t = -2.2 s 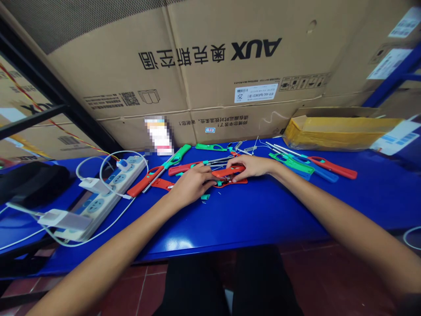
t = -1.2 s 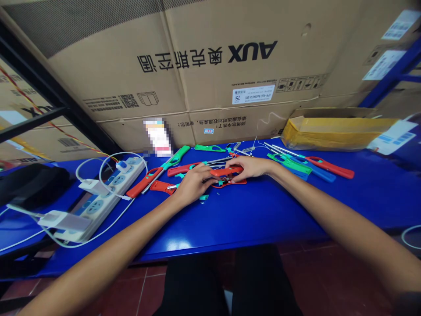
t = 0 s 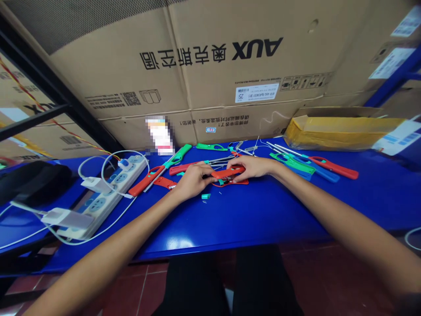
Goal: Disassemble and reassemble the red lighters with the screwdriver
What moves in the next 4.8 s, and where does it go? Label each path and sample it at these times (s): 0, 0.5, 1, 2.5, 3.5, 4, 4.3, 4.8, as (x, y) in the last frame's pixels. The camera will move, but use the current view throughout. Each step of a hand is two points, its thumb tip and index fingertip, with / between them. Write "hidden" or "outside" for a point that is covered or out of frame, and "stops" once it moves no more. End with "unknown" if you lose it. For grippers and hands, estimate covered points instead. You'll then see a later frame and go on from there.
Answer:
left hand: (219, 178)/(218, 182) (216, 176)/(217, 180) (213, 176)/(216, 177) (215, 177)/(218, 178) (217, 177)/(221, 180) (218, 176)/(221, 181) (215, 175)/(220, 180) (210, 178)/(219, 178)

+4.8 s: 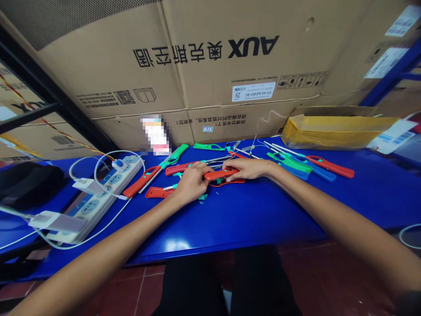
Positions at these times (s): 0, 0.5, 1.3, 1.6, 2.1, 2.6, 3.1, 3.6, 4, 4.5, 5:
red lighter casing half: (220, 175) (221, 174) (221, 173) (223, 165) (219, 169) (215, 175) (218, 177) (217, 163) (212, 153) (227, 164) (226, 174)
left hand: (207, 178)/(216, 177) (210, 177)/(216, 179) (216, 180)/(215, 179) (208, 172)/(210, 172) (210, 175)/(210, 167) (202, 181)/(205, 173) (207, 184)/(208, 178) (218, 182)/(209, 170) (221, 179)/(210, 170) (214, 175)/(216, 161) (217, 182)/(217, 174)
right hand: (226, 182)/(229, 176) (226, 182)/(228, 177) (227, 182)/(226, 174) (229, 174)/(227, 167) (225, 178)/(226, 171) (226, 180)/(221, 173) (228, 182)/(223, 175) (226, 158)/(219, 152) (213, 157)/(212, 160) (229, 172)/(222, 164) (232, 179)/(229, 174)

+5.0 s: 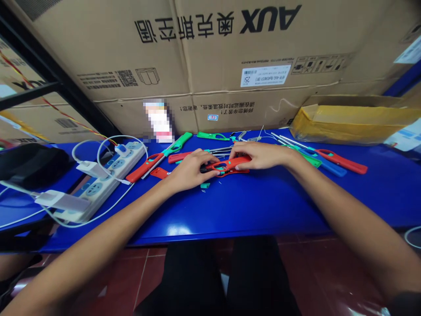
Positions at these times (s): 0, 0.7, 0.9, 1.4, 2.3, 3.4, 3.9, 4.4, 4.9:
red lighter casing half: (230, 163) (226, 168) stops
left hand: (220, 172)/(220, 163) (215, 173)/(215, 170) (213, 172)/(215, 169) (211, 171)/(214, 169) (221, 178)/(218, 171) (219, 178)/(216, 172) (218, 177)/(215, 169) (219, 181)/(214, 172) (218, 175)/(214, 170)
right hand: (235, 169)/(233, 164) (235, 174)/(230, 169) (234, 174)/(229, 169) (235, 174)/(229, 169) (232, 178)/(231, 172) (231, 174)/(231, 171) (228, 172)/(227, 168) (229, 174)/(226, 170) (231, 173)/(232, 170)

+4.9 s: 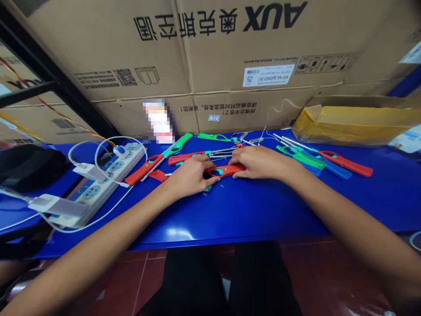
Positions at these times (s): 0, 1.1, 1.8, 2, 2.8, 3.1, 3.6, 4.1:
red lighter body with inner mechanism: (223, 172) (223, 172) (222, 165) (221, 162) (219, 157) stops
red lighter casing half: (224, 170) (224, 170) (225, 163) (225, 159) (223, 155) (224, 153) (222, 152) (220, 154)
left hand: (220, 177)/(216, 173) (223, 179)/(221, 171) (220, 171)/(219, 164) (219, 170)/(220, 160) (199, 162)/(201, 161) (200, 158)/(203, 159) (203, 157)/(205, 156) (206, 163)/(208, 158)
right hand: (233, 176)/(234, 172) (235, 175)/(235, 171) (232, 167)/(229, 163) (223, 163)/(224, 164) (225, 157)/(227, 162) (226, 157)/(227, 162) (226, 157)/(226, 157) (224, 159)/(225, 156)

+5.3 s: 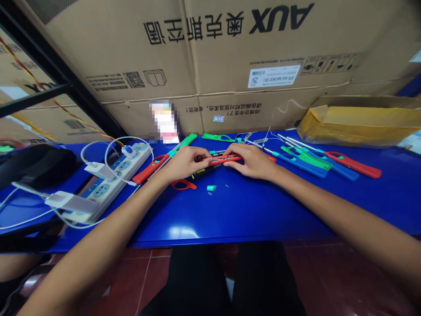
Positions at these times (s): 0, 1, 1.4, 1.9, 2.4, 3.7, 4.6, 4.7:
left hand: (212, 161)/(211, 166) (212, 163)/(210, 166) (214, 161)/(214, 162) (214, 161)/(215, 162) (215, 161)/(214, 158) (218, 169)/(212, 167) (211, 162)/(203, 163) (212, 161)/(202, 164)
right hand: (225, 164)/(225, 160) (226, 165)/(223, 160) (226, 162)/(225, 158) (226, 160)/(228, 159) (225, 159)/(225, 155) (222, 163)/(221, 161) (228, 156)/(226, 153) (228, 156)/(227, 153)

